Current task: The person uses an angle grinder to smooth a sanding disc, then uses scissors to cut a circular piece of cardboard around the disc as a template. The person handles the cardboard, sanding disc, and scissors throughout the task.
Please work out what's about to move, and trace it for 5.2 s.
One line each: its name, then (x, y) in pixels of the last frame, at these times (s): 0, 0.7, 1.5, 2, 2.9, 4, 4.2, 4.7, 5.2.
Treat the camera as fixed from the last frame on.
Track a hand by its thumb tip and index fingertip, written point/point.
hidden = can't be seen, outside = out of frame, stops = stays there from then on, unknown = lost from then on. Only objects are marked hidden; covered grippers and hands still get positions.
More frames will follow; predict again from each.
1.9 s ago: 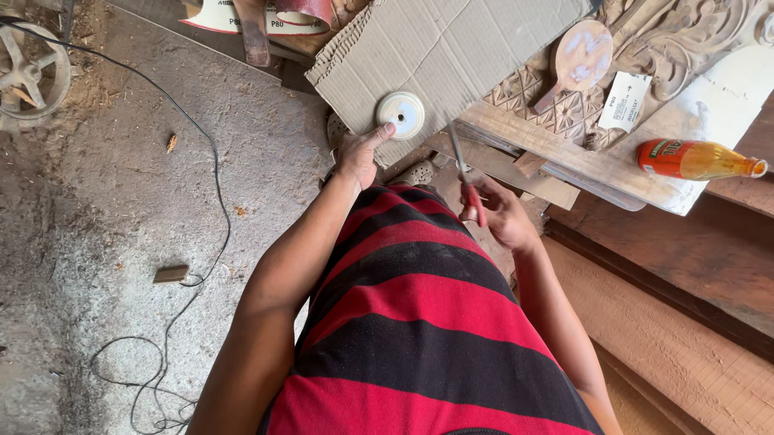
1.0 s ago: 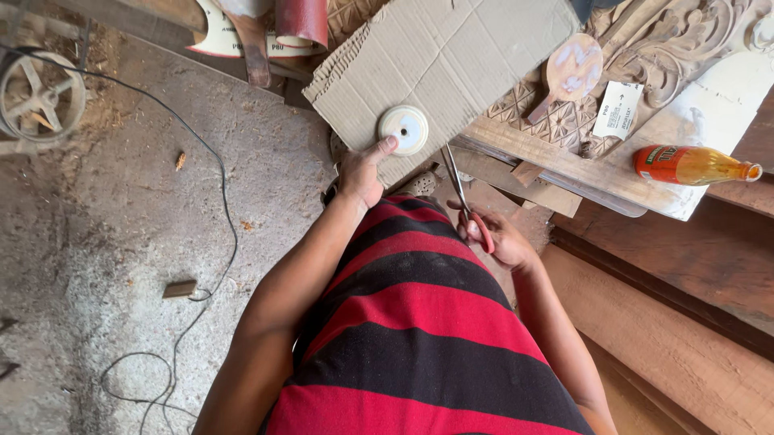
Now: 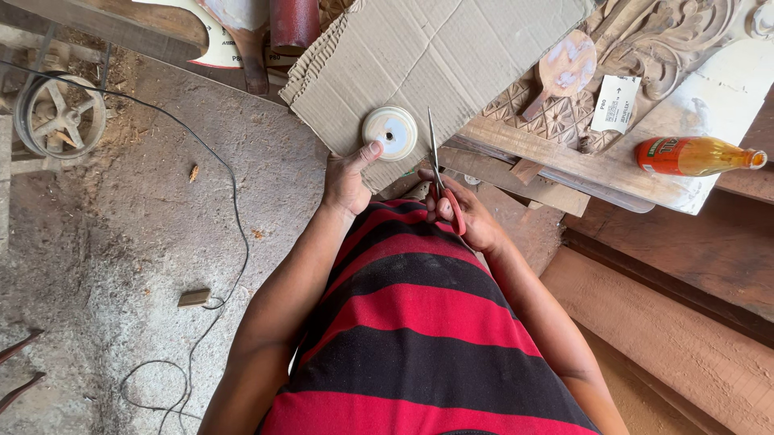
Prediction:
corrugated cardboard sheet: (426, 66) (423, 64) (430, 62) (426, 63) (399, 66) (397, 86) (395, 92) (401, 100) (409, 108)
round white sanding disc: (389, 133) (388, 132) (386, 135) (382, 145) (362, 141) (359, 159) (357, 163) (356, 164) (359, 176)
red-handled scissors: (439, 181) (440, 180) (439, 176) (435, 177) (434, 186) (423, 183) (416, 179) (402, 183) (403, 187)
left hand: (378, 146)/(373, 123) (377, 146)/(374, 123) (374, 151)/(368, 124) (369, 158)/(363, 124) (352, 157)/(345, 127) (345, 166)/(339, 134) (343, 174)/(345, 144) (344, 175)/(342, 149) (347, 182)/(343, 158)
right hand: (441, 208)/(422, 174) (440, 206)/(420, 172) (430, 207)/(424, 173) (429, 203)/(426, 190) (453, 206)/(422, 201) (434, 186)/(423, 204) (430, 183)/(423, 199) (399, 196)/(407, 204) (415, 190)/(407, 205)

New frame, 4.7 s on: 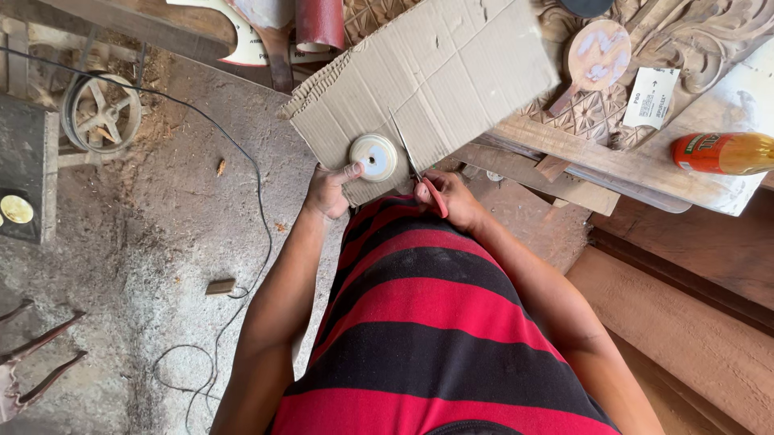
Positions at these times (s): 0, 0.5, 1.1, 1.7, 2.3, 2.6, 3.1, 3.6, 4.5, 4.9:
corrugated cardboard sheet: (420, 92) (428, 101) (417, 97) (418, 107) (417, 97) (416, 92) (459, 55) (494, 38) (456, 27) (452, 22)
round white sanding disc: (373, 157) (376, 169) (368, 163) (365, 175) (369, 173) (379, 169) (403, 137) (424, 125) (413, 90) (418, 3)
red-handled scissors: (418, 176) (420, 180) (429, 180) (412, 181) (419, 175) (435, 168) (469, 140) (497, 126) (493, 80) (478, 55)
left hand: (360, 167)/(359, 141) (363, 175)/(361, 151) (357, 172)/(351, 144) (351, 182)/(350, 149) (353, 181)/(354, 136) (360, 177)/(365, 124) (379, 147)/(394, 82) (398, 131)/(425, 63) (358, 48)/(390, 37) (354, 32)/(369, 25)
right hand: (415, 189)/(423, 198) (431, 184)/(423, 199) (434, 184)/(422, 197) (411, 198)/(403, 195) (419, 200)/(411, 191) (439, 201)/(426, 179) (472, 184)/(463, 160) (499, 177)/(500, 153) (503, 121)/(485, 101) (485, 70)/(457, 81)

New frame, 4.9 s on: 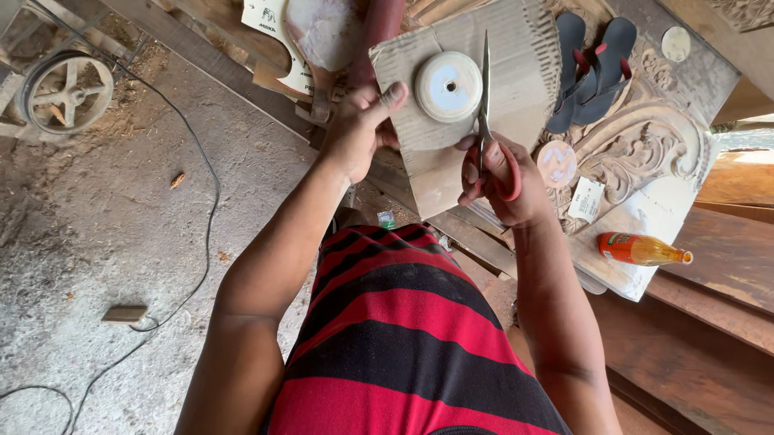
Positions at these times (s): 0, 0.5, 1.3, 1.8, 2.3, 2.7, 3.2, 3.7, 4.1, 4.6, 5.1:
corrugated cardboard sheet: (469, 106) (483, 124) (486, 134) (474, 138) (468, 139) (467, 140) (474, 144) (534, 134) (593, 114) (608, 119) (597, 127)
round white sanding disc: (449, 87) (443, 126) (446, 144) (439, 151) (437, 158) (436, 159) (440, 161) (483, 149) (528, 131) (538, 137) (532, 141)
red-handled scissors: (485, 133) (487, 174) (488, 188) (486, 192) (484, 194) (482, 195) (489, 196) (545, 201) (603, 194) (618, 194) (624, 199)
left hand: (401, 91)/(403, 91) (446, 130)/(437, 81) (445, 152)/(405, 75) (437, 164)/(435, 126) (428, 152)/(432, 133) (432, 162)/(435, 139) (435, 164)/(441, 133) (475, 153)/(489, 123) (520, 134)/(541, 100) (530, 140)/(557, 106) (522, 143)/(551, 109)
right hand: (491, 143)/(463, 148) (473, 196)/(450, 184) (467, 210)/(447, 195) (463, 214)/(447, 200) (461, 213)/(446, 201) (459, 215)/(444, 202) (477, 220)/(450, 204) (497, 227)/(489, 203) (527, 210)/(523, 181) (534, 216)/(545, 209) (545, 223)/(547, 197)

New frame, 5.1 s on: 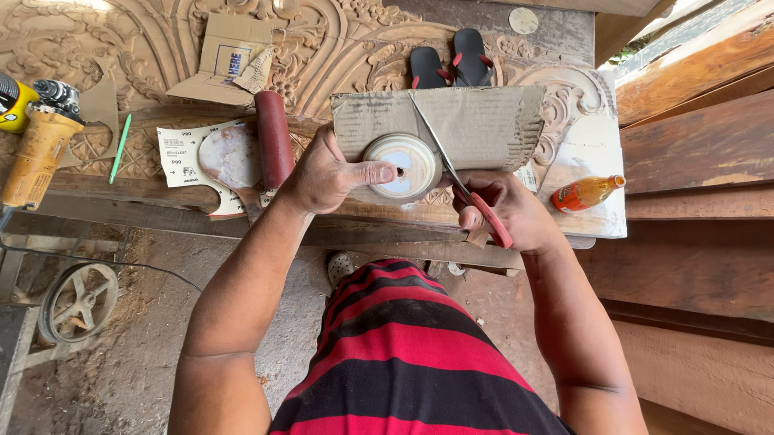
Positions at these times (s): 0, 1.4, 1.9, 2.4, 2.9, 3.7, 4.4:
corrugated cardboard sheet: (440, 133) (452, 153) (421, 130) (248, 74) (326, 99) (333, 145) (320, 168)
round white sanding disc: (400, 168) (408, 182) (382, 148) (246, 89) (307, 124) (304, 178) (294, 202)
red-handled scissors: (460, 182) (469, 193) (467, 205) (462, 205) (440, 199) stops
left hand: (392, 174)/(401, 138) (400, 185)/(416, 155) (363, 146)/(371, 118) (238, 105)/(191, 65) (302, 134)/(281, 106) (298, 191)/(260, 151) (288, 215)/(263, 180)
right hand: (462, 221)/(454, 200) (479, 218)/(461, 205) (492, 253)/(466, 202) (455, 217)/(469, 212) (452, 259)/(461, 239) outside/(711, 356) outside/(600, 381)

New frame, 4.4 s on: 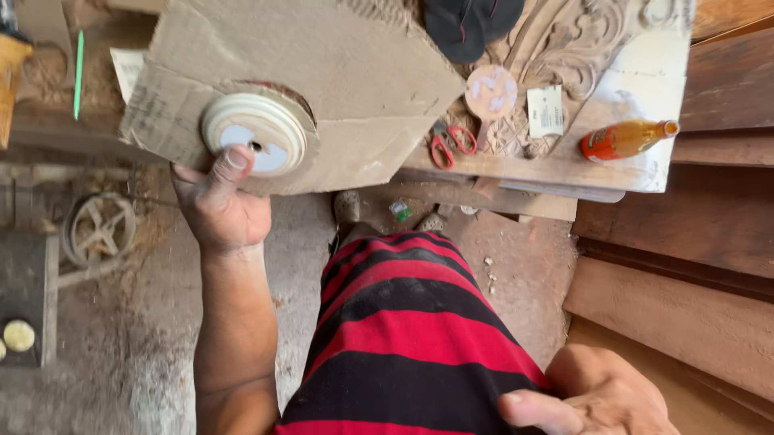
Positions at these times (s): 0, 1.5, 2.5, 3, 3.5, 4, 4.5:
corrugated cardboard sheet: (284, 91) (345, 14) (411, 38) (461, 69) (490, 67) (478, 66) (475, 75)
round white sanding disc: (254, 137) (309, 21) (374, 54) (418, 99) (444, 103) (440, 100) (440, 111)
red-handled scissors: (443, 133) (454, 142) (491, 160) (479, 142) (508, 144) (505, 145) (503, 150)
left hand: (243, 155)/(214, 108) (300, 27)/outside (371, 65)/outside (415, 111)/outside (441, 113)/outside (438, 112)/outside (434, 125)/outside
right hand: outside/(600, 414) (459, 151)/(475, 145) (515, 198)/(488, 147) (501, 171)/(483, 145) (521, 173)/(508, 141) (509, 177)/(507, 154) (503, 180)/(501, 157)

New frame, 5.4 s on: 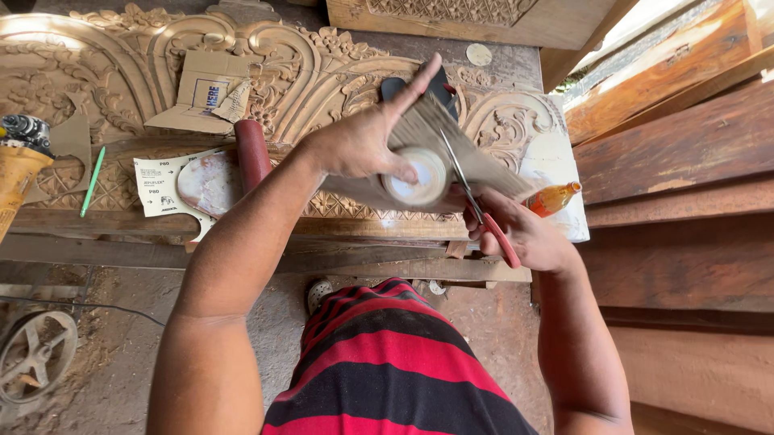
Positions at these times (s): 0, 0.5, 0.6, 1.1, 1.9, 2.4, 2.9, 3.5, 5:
corrugated cardboard sheet: (435, 157) (451, 136) (462, 126) (458, 105) (386, 128) (414, 157) (411, 161) (409, 176) (405, 193)
round white sanding disc: (415, 176) (440, 144) (442, 147) (460, 128) (402, 135) (421, 182) (420, 187) (415, 203) (413, 230)
red-handled scissors: (475, 208) (527, 133) (514, 132) (536, 129) (463, 226) (461, 213) (460, 217) (454, 223) (455, 237)
left hand: (411, 179)/(422, 50) (441, 154)/(426, 27) (444, 153)/(433, 28) (434, 159)/(438, 159) (399, 138)/(388, 110) (418, 181)/(421, 150) (419, 189)/(423, 162) (418, 203)/(421, 173) (414, 230)/(422, 198)
right hand: (479, 240)/(465, 213) (460, 157)/(496, 134) (457, 150)/(494, 128) (479, 132)/(513, 119) (468, 253)/(439, 224) (459, 231)/(439, 215) (457, 242)/(438, 225) (454, 243)/(443, 239) (452, 267)/(455, 265)

